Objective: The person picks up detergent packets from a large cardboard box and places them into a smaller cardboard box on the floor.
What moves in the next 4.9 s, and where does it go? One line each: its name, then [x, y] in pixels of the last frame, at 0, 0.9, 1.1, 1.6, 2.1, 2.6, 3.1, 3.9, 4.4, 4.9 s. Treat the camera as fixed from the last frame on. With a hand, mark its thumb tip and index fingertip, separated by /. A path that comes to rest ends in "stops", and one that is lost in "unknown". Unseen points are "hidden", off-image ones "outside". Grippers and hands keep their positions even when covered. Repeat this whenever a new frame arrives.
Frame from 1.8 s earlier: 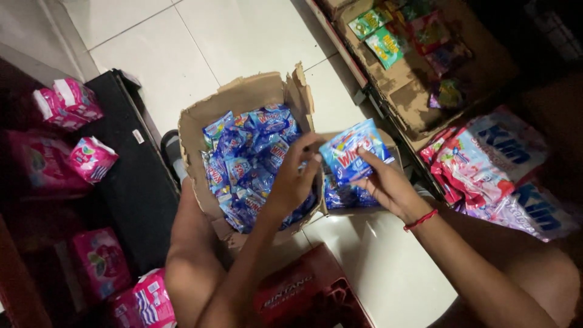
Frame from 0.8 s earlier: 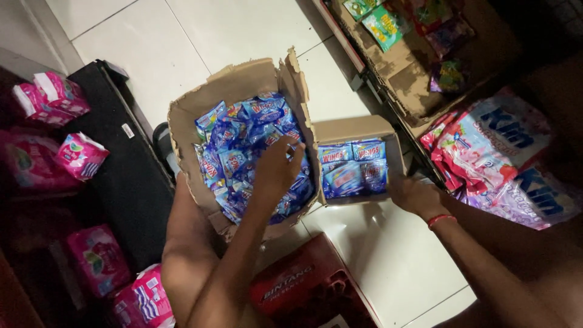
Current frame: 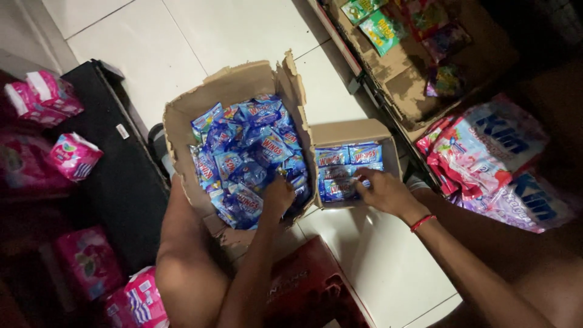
blue Wings detergent packet: hidden [337, 171] [335, 170] [358, 150] [370, 151] stops
blue Wings detergent packet: hidden hidden hidden hidden hidden hidden [329, 150] [349, 155] [384, 147] [385, 183]
left hand: [290, 187]/[284, 183] [317, 155]/[316, 165] [318, 152]/[324, 157] [307, 147]/[305, 142] [296, 153]/[290, 150] [285, 185]/[285, 185] [302, 147]/[301, 150] [331, 148]/[331, 155] [325, 158]/[321, 148] [288, 185]/[284, 184]
right hand: [355, 184]/[358, 175] [353, 151]/[339, 155] [357, 146]/[338, 145] [372, 153]/[371, 142] [402, 160]/[411, 145] [373, 154]/[381, 137] [362, 155]/[359, 151] [366, 138]/[358, 128] [396, 144]/[391, 137] [419, 171]/[434, 143]

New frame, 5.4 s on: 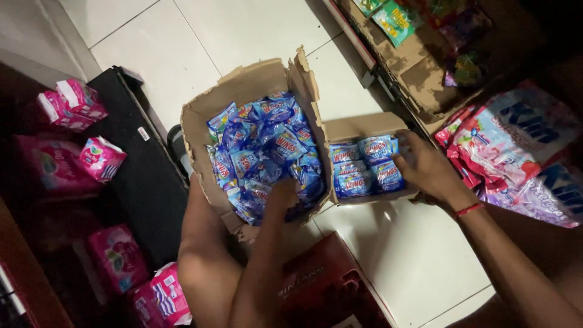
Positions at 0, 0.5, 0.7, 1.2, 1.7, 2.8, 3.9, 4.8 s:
blue Wings detergent packet: hidden [341, 174] [347, 155] [320, 149] [350, 152] stops
blue Wings detergent packet: hidden hidden hidden hidden hidden [311, 171] [333, 184] [384, 163]
left hand: [295, 193]/[298, 187] [325, 181]/[335, 153] [325, 162]/[322, 133] [317, 139]/[325, 137] [336, 149]/[332, 143] [317, 167]/[316, 174] [328, 155]/[326, 153] [304, 167]/[294, 163]
right hand: [394, 159]/[402, 132] [347, 169]/[339, 158] [350, 159]/[346, 146] [341, 181]/[338, 168] [372, 144]/[365, 152] [371, 163]/[382, 139] [347, 166]/[332, 160] [422, 159]/[429, 140]

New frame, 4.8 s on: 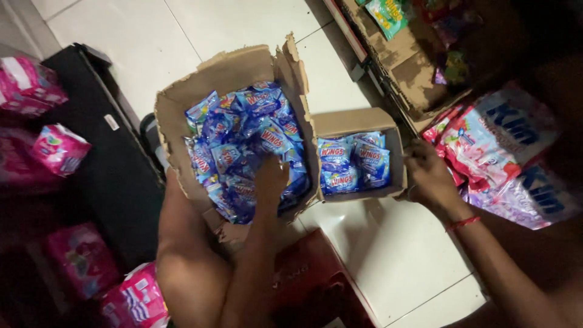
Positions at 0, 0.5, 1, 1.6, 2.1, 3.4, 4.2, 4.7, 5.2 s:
blue Wings detergent packet: hidden hidden [320, 146] [321, 171] [326, 180] [345, 179] hidden hidden hidden
blue Wings detergent packet: hidden hidden hidden hidden hidden [297, 170] [317, 179] [335, 178] [360, 150]
left hand: [290, 163]/[280, 158] [291, 159]/[286, 162] [311, 158]/[304, 155] [308, 152]/[297, 138] [308, 147]/[310, 149] [287, 176]/[291, 157] [291, 167]/[291, 163] [316, 167]/[313, 165] [315, 154]/[322, 147]
right hand: [409, 158]/[416, 139] [380, 160]/[384, 144] [322, 192]/[326, 154] [336, 177]/[333, 151] [354, 164]/[339, 153] [361, 207]/[363, 204] [338, 191]/[336, 166] [352, 165]/[343, 173] [382, 145]/[378, 135]

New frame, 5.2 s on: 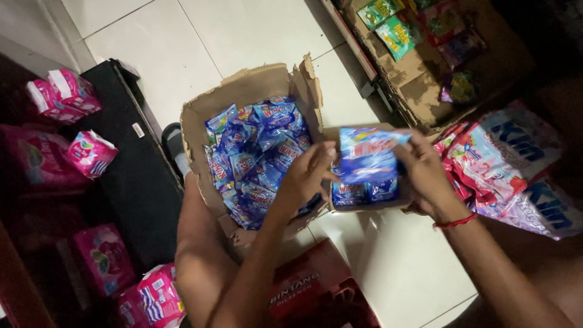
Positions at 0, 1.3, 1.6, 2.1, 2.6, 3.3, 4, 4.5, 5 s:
blue Wings detergent packet: [370, 154] [379, 171] hidden hidden hidden hidden hidden hidden hidden
blue Wings detergent packet: hidden [306, 172] [347, 178] [369, 156] [358, 188] [357, 161] [357, 161] [357, 161] hidden
blue Wings detergent packet: hidden hidden hidden hidden hidden hidden [280, 184] [350, 206] [356, 167]
left hand: [328, 155]/[335, 150] [312, 180]/[301, 183] [322, 172]/[324, 169] [354, 169]/[353, 168] [354, 164]/[350, 161] [295, 170]/[291, 170] [277, 191]/[274, 186] [351, 185]/[338, 183] [342, 175]/[338, 170]
right hand: [391, 150]/[388, 141] [390, 143]/[389, 135] [370, 165]/[364, 146] [397, 148]/[383, 146] [362, 178]/[352, 172] [375, 178]/[374, 171] [375, 162]/[368, 158] [350, 200]/[341, 179] [381, 160]/[370, 150]

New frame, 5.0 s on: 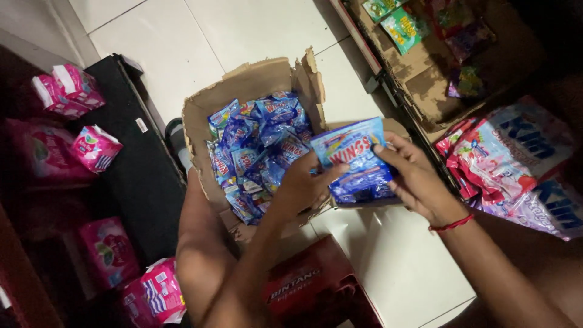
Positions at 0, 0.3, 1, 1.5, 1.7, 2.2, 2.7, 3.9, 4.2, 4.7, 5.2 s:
blue Wings detergent packet: [353, 157] [369, 165] [387, 184] [387, 184] [387, 184] hidden hidden hidden hidden hidden hidden
blue Wings detergent packet: hidden hidden hidden hidden hidden [337, 180] [350, 188] [353, 159] stops
left hand: [338, 164]/[334, 160] [347, 169]/[342, 163] [303, 202]/[292, 204] [293, 201]/[289, 197] [302, 209]/[300, 201] [321, 165]/[322, 167] [346, 171]/[354, 176] [301, 167]/[293, 164] [281, 187]/[259, 186] [284, 185]/[269, 183] [293, 174]/[291, 174]
right hand: [377, 149]/[367, 139] [391, 153]/[386, 146] [401, 176]/[410, 154] [389, 166]/[397, 146] [388, 169]/[395, 146] [377, 164]/[376, 149] [362, 180]/[352, 180] [383, 159]/[397, 141] [378, 161]/[387, 149] [372, 165]/[380, 152] [360, 174]/[367, 152]

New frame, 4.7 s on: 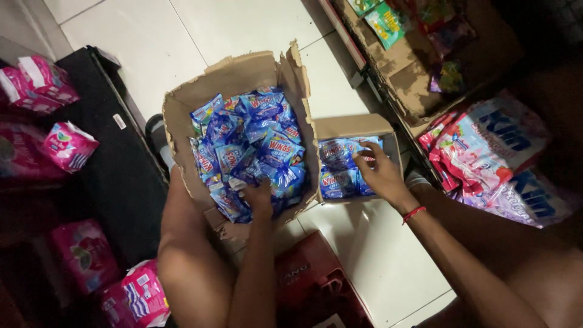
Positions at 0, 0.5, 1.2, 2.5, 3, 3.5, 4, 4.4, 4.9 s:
blue Wings detergent packet: hidden [284, 179] [352, 174] [364, 149] [364, 149] hidden hidden hidden hidden
blue Wings detergent packet: hidden hidden hidden hidden [311, 138] [366, 139] [371, 144] [343, 167] [348, 173]
left hand: [268, 178]/[253, 177] [278, 167]/[275, 167] [331, 161]/[322, 188] [286, 191]/[278, 184] [296, 155]/[293, 149] [330, 175]/[335, 150] [330, 160]/[326, 151] [289, 144]/[287, 141] [276, 164]/[267, 170]
right hand: [356, 156]/[363, 142] [344, 166]/[350, 143] [371, 154]/[362, 152] [401, 137]/[407, 125] [378, 142]/[350, 154] [382, 141]/[372, 136] [379, 145]/[388, 120] [365, 169]/[382, 143] [360, 176]/[367, 155]

